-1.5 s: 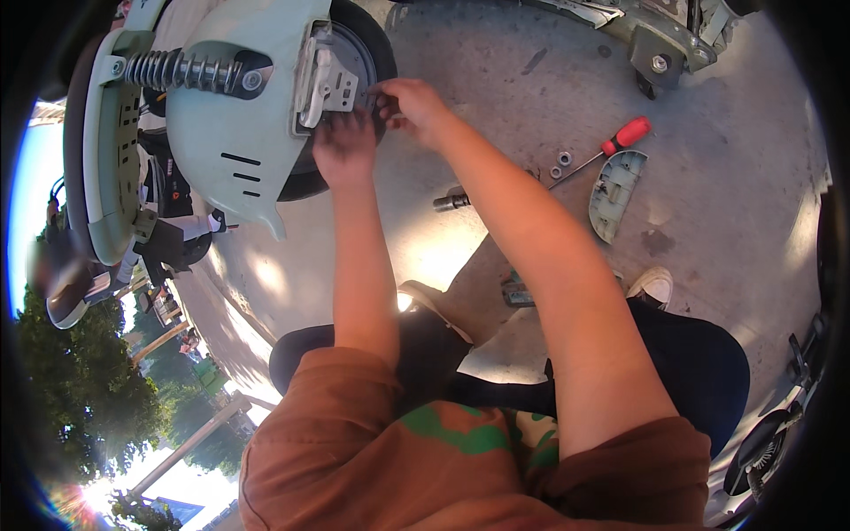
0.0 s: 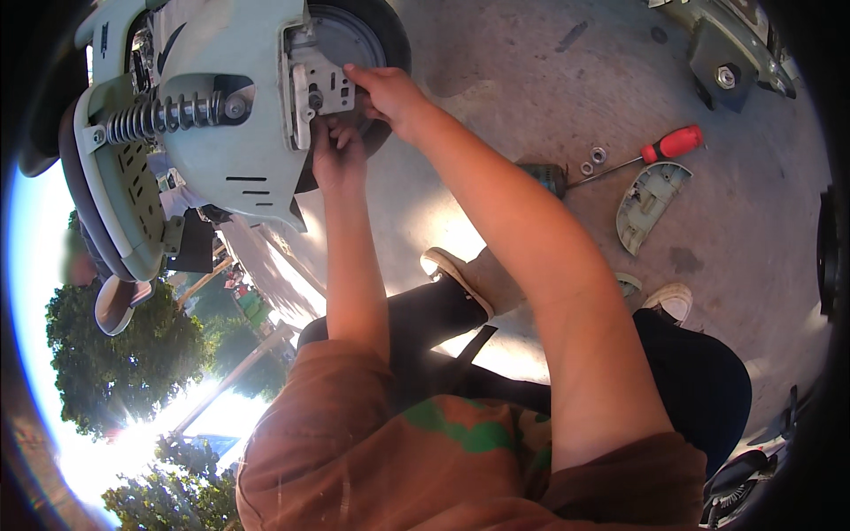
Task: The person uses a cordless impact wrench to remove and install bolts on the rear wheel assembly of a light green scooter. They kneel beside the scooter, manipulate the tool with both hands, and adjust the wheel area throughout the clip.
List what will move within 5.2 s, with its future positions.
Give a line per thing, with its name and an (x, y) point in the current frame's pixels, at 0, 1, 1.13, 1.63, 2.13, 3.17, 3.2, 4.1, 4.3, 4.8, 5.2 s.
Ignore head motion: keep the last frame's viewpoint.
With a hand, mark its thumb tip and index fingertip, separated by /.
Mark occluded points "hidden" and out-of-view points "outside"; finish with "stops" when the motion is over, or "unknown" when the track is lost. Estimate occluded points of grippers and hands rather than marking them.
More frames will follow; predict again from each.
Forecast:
teal cordless impact wrench: (542, 186) (542, 186) (542, 186) (542, 186) (542, 186) (554, 181) (555, 183) (562, 181) (566, 191) (547, 254) (406, 364)
small metal bolt: hidden hidden (459, 97) (520, 108) (553, 109) hidden hidden hidden hidden hidden hidden
left hand: (312, 121)/(320, 114) (376, 108)/(392, 98) (398, 101)/(420, 89) (499, 94)/(520, 88) (541, 108)/(551, 100) (559, 201)/(534, 206) (561, 206)/(535, 210) (577, 212)/(553, 209) (576, 222)/(554, 216) (529, 317)/(520, 297) (289, 321)/(317, 314)
right hand: (348, 64)/(340, 86) (403, 49)/(388, 75) (459, 46)/(433, 66) (548, 51)/(516, 67) (548, 58)/(553, 63) (600, 158)/(575, 141) (600, 161)/(575, 142) (611, 141)/(599, 120) (600, 181)/(607, 157) (491, 290)/(503, 274) (350, 389)/(370, 359)

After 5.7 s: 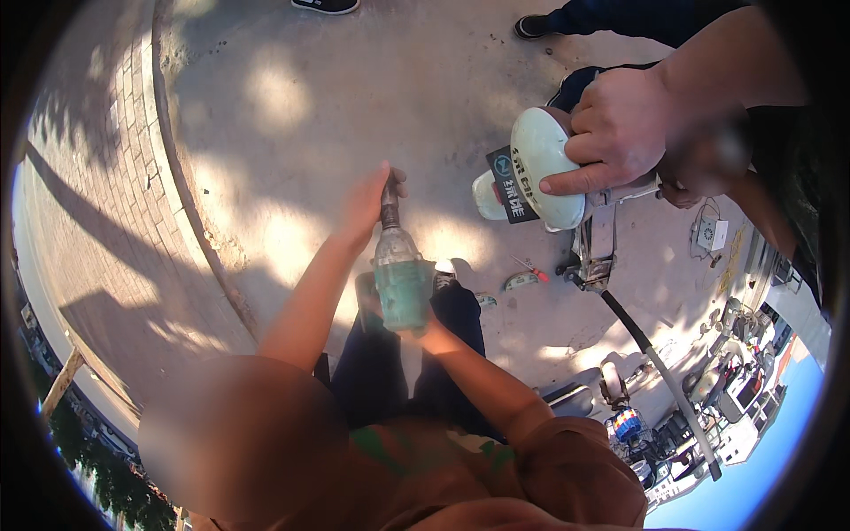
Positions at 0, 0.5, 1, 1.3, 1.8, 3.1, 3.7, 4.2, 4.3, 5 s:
teal cordless impact wrench: (402, 281) (359, 138) (384, 66) (405, 61) (499, 57) (513, 33) (482, 54) (479, 72) (481, 74) (492, 76)
left hand: (385, 162)/(401, 179) (406, 25)/(406, 55) (474, 11)/(463, 21) (515, 38)/(498, 35) (589, 73)/(575, 70) (528, 109)/(529, 104) (486, 112)/(481, 108) (491, 114)/(490, 116) (495, 114)/(495, 117) (507, 118)/(504, 118)
right hand: (370, 301)/(372, 284) (367, 121)/(355, 117) (419, 65)/(403, 52) (431, 58)/(425, 53) (505, 39)/(522, 64) (524, 31)/(522, 46) (491, 52)/(490, 67) (487, 67)/(489, 77) (489, 68)/(492, 78) (496, 71)/(501, 83)

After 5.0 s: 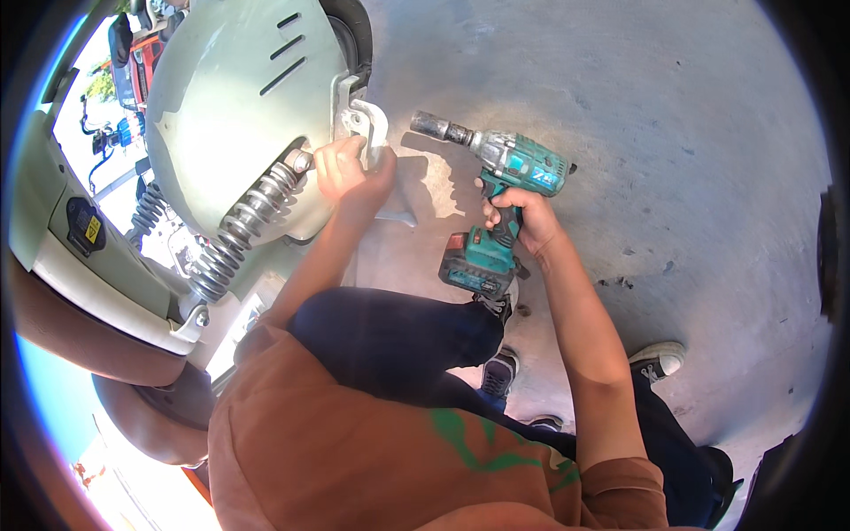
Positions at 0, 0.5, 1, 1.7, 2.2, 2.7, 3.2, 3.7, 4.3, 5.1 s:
teal cordless impact wrench: (509, 183) (512, 181) (514, 174) (498, 164) (504, 163) (502, 169) stops
left hand: (381, 143)/(362, 136) (382, 146)/(367, 140) (385, 153)/(388, 149) (380, 130)/(399, 123) (394, 160)/(401, 136) (415, 136)/(412, 118) (389, 151)/(401, 147) (401, 144)/(414, 138) (407, 146)/(414, 141) (429, 140)/(425, 136)
right hand: (497, 197)/(478, 185) (504, 191)/(484, 179) (502, 187)/(482, 171) (487, 177)/(465, 161) (491, 181)/(467, 160) (487, 183)/(466, 167) (473, 179)/(464, 168) (473, 180)/(471, 174) stops

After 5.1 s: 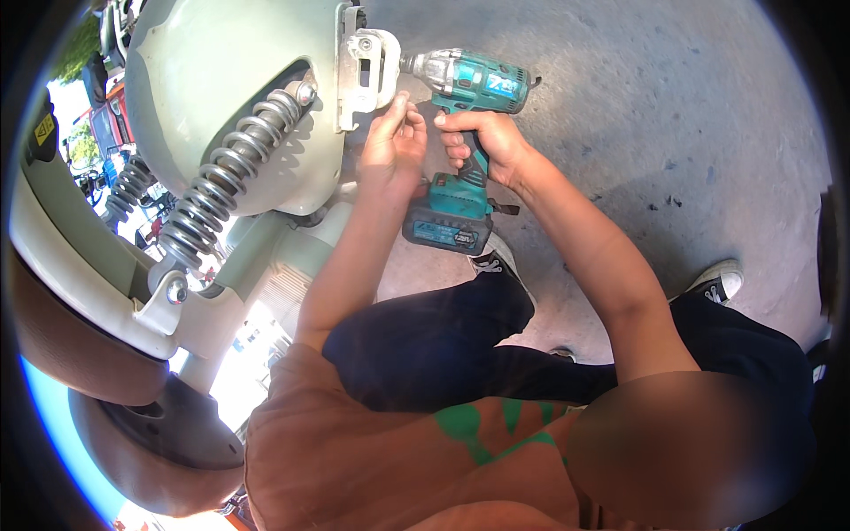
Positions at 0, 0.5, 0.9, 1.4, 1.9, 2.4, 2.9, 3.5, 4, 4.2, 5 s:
teal cordless impact wrench: (466, 109) (470, 110) (496, 126) (491, 126) (497, 127) (483, 122) (496, 123) (522, 130) (522, 132) (495, 121) (455, 113)
left hand: (395, 98)/(392, 96) (389, 78)/(397, 73) (381, 77)/(400, 71) (350, 86)/(357, 73) (340, 83)/(345, 68) (339, 82)/(346, 68) (335, 85)/(338, 70) (334, 88)/(344, 68) (340, 87)/(350, 74) (334, 113)/(350, 105) (339, 136)/(344, 128)
right hand: (439, 119)/(442, 122) (443, 120)/(437, 123) (473, 136)/(464, 136) (470, 134)/(460, 135) (477, 138)/(466, 137) (467, 134)/(452, 132) (477, 137)/(464, 134) (501, 146)/(492, 140) (502, 148)/(492, 141) (474, 136)/(463, 129) (439, 130)/(426, 124)

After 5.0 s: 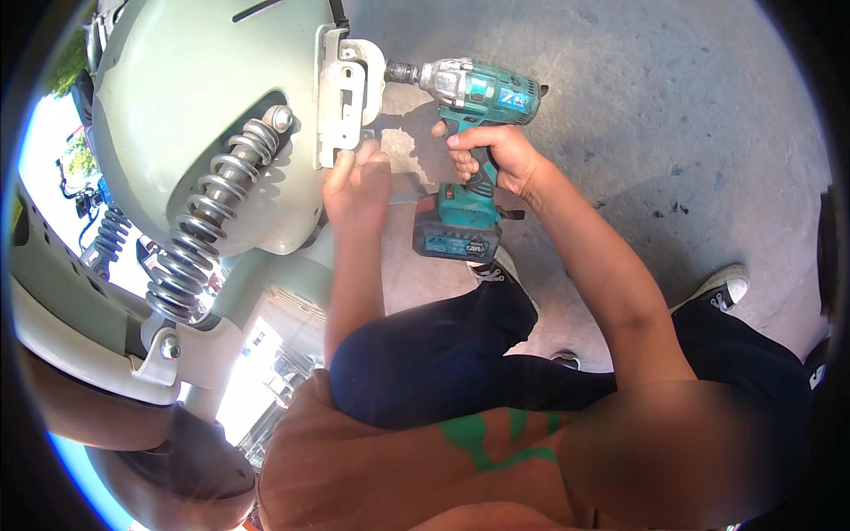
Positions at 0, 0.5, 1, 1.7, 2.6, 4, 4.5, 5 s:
left hand: (336, 147)/(342, 139) (303, 157)/(329, 144) (311, 137)/(334, 134) (300, 146)/(328, 136) (304, 131)/(329, 140) (299, 132)/(330, 143) stops
right hand: (451, 141)/(435, 133) (451, 142)/(435, 135) (439, 147)/(423, 138) (430, 150)/(420, 140) (427, 137)/(429, 138) stops

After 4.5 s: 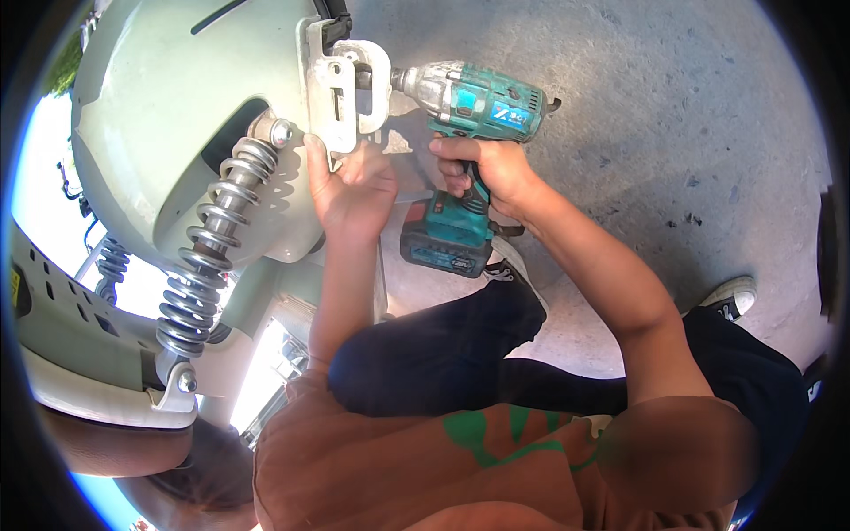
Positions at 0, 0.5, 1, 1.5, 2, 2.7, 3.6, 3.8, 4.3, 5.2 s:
teal cordless impact wrench: (467, 133) (465, 134) (474, 134) (480, 129) (508, 123) (525, 139) (591, 159) (603, 172) (598, 119) (770, 183)
left hand: (302, 139)/(335, 150) (296, 138)/(335, 142) (297, 136)/(330, 140) (296, 138)/(328, 148) (294, 137)/(328, 140) (301, 144)/(325, 137) (338, 98)/(349, 78) (339, 78)/(348, 67) (346, 91)/(356, 76) (418, 85)/(429, 83)
right hand: (433, 147)/(442, 148) (433, 146)/(444, 153) (435, 141)/(448, 158) (444, 138)/(445, 150) (481, 131)/(459, 131) (496, 155)/(484, 154) (586, 172)/(558, 164) (615, 192)/(580, 186) (584, 131)/(560, 125) (749, 184)/(720, 148)

